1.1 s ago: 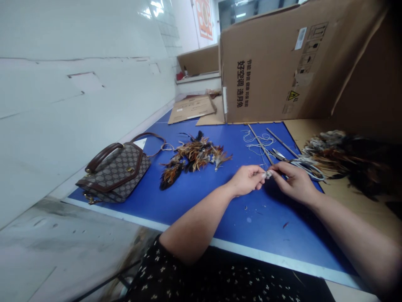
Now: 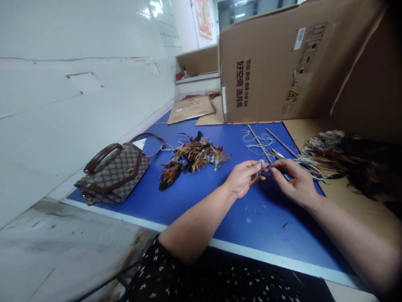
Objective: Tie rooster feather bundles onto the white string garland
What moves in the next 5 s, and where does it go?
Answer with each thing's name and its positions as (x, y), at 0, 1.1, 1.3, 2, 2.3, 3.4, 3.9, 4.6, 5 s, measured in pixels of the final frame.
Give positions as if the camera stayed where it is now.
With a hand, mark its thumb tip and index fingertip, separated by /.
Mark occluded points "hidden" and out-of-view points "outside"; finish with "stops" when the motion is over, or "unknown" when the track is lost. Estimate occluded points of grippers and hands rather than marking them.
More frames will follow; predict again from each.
small brown rooster feather bundle: (258, 172) (259, 168) (258, 170) (269, 175) (263, 169) (260, 170) (261, 172) (258, 170) (257, 170)
left hand: (265, 165)/(265, 167) (263, 164)/(261, 167) (264, 164)/(262, 167) (275, 176)/(272, 179) (268, 166)/(265, 171) (264, 167)/(262, 172) (269, 170)/(263, 173) (265, 166)/(260, 170) (263, 167)/(260, 170)
right hand: (272, 171)/(272, 168) (263, 176)/(264, 180) (263, 176)/(264, 180) (268, 171)/(268, 172) (269, 170)/(268, 172) (264, 178)/(263, 182) (265, 180)/(263, 184) stops

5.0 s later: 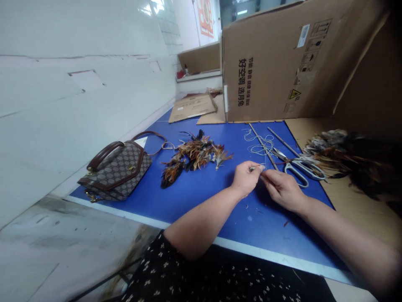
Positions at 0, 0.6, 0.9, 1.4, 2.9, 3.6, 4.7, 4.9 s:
small brown rooster feather bundle: (259, 169) (267, 172) (265, 170) (268, 171) (262, 169) (258, 168) (264, 171) (264, 172)
left hand: (265, 166)/(262, 169) (271, 172)/(265, 176) (269, 166)/(263, 170) (274, 170)/(265, 173) (269, 164)/(263, 168) (265, 162)/(261, 163) (268, 169)/(268, 166) (269, 168)/(266, 167)
right hand: (265, 180)/(265, 185) (271, 172)/(273, 178) (267, 175)/(267, 181) (273, 170)/(269, 171) (266, 181)/(261, 182) (267, 176)/(262, 169) (269, 179)/(269, 184) (273, 176)/(272, 176)

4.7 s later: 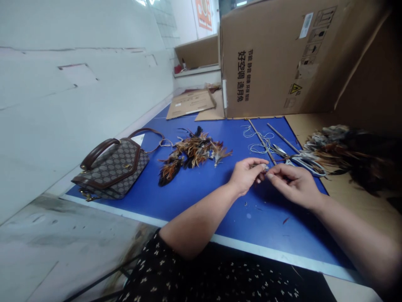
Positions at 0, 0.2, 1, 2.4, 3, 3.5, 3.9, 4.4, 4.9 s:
small brown rooster feather bundle: (263, 169) (263, 170) (266, 168) (264, 176) (266, 184) (266, 183) (264, 177) (263, 180) (260, 186)
left hand: (268, 166)/(268, 163) (268, 165)/(266, 164) (270, 164)/(267, 163) (270, 175)/(266, 175) (271, 187)/(264, 189) (272, 182)/(266, 184) (272, 179)/(264, 181) stops
right hand: (269, 176)/(269, 181) (273, 173)/(271, 173) (270, 167)/(268, 172) (271, 177)/(271, 180) (271, 180)/(276, 182) (272, 168)/(269, 167) (267, 173)/(270, 178) (270, 170)/(276, 179) (268, 170)/(261, 168)

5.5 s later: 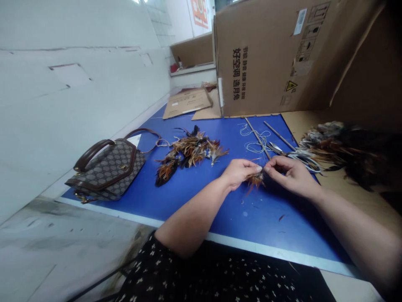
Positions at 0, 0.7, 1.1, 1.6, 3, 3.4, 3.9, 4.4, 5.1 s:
small brown rooster feather bundle: (254, 179) (258, 174) (259, 171) (260, 170) (257, 172) (257, 173) (255, 174) (255, 173) (261, 186)
left hand: (265, 170)/(260, 169) (267, 168)/(261, 170) (267, 165)/(262, 165) (267, 167)/(264, 163) (264, 167)/(260, 166) (264, 169)/(260, 167) (260, 168)/(258, 166) (261, 167)/(257, 165) (276, 181)/(273, 181)

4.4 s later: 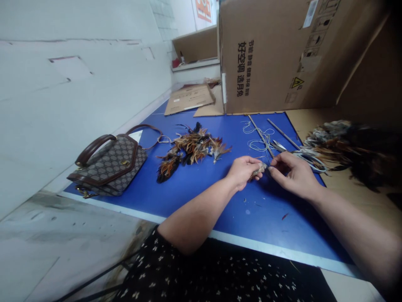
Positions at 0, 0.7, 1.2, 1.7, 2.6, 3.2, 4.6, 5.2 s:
small brown rooster feather bundle: (258, 171) (265, 185) (260, 170) (258, 171) (257, 167) (262, 180) (262, 176) (271, 182)
left hand: (264, 165)/(260, 164) (280, 180)/(277, 180) (267, 162)/(263, 162) (263, 163)/(260, 163) (262, 158)/(256, 159) (266, 167)/(262, 166) (264, 166)/(259, 166) (270, 166)/(263, 164)

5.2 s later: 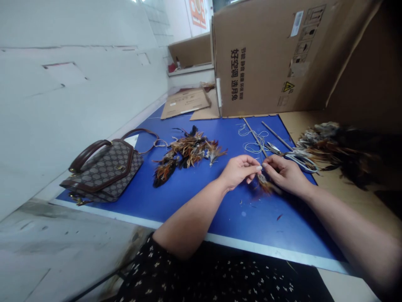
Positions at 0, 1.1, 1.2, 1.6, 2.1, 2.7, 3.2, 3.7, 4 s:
small brown rooster feather bundle: (265, 183) (256, 188) (255, 188) (255, 188) (255, 187) (254, 185) (254, 184) stops
left hand: (263, 167)/(258, 166) (256, 179)/(258, 177) (257, 178)/(258, 176) (257, 176)/(257, 176) (260, 175)/(258, 175) (255, 175)/(253, 176) (256, 174)/(251, 173) stops
right hand: (263, 166)/(264, 169) (264, 169)/(270, 173) (264, 169)/(269, 173) (259, 173)/(264, 176) (267, 173)/(266, 174) (265, 177)/(262, 178) (266, 180)/(266, 185) stops

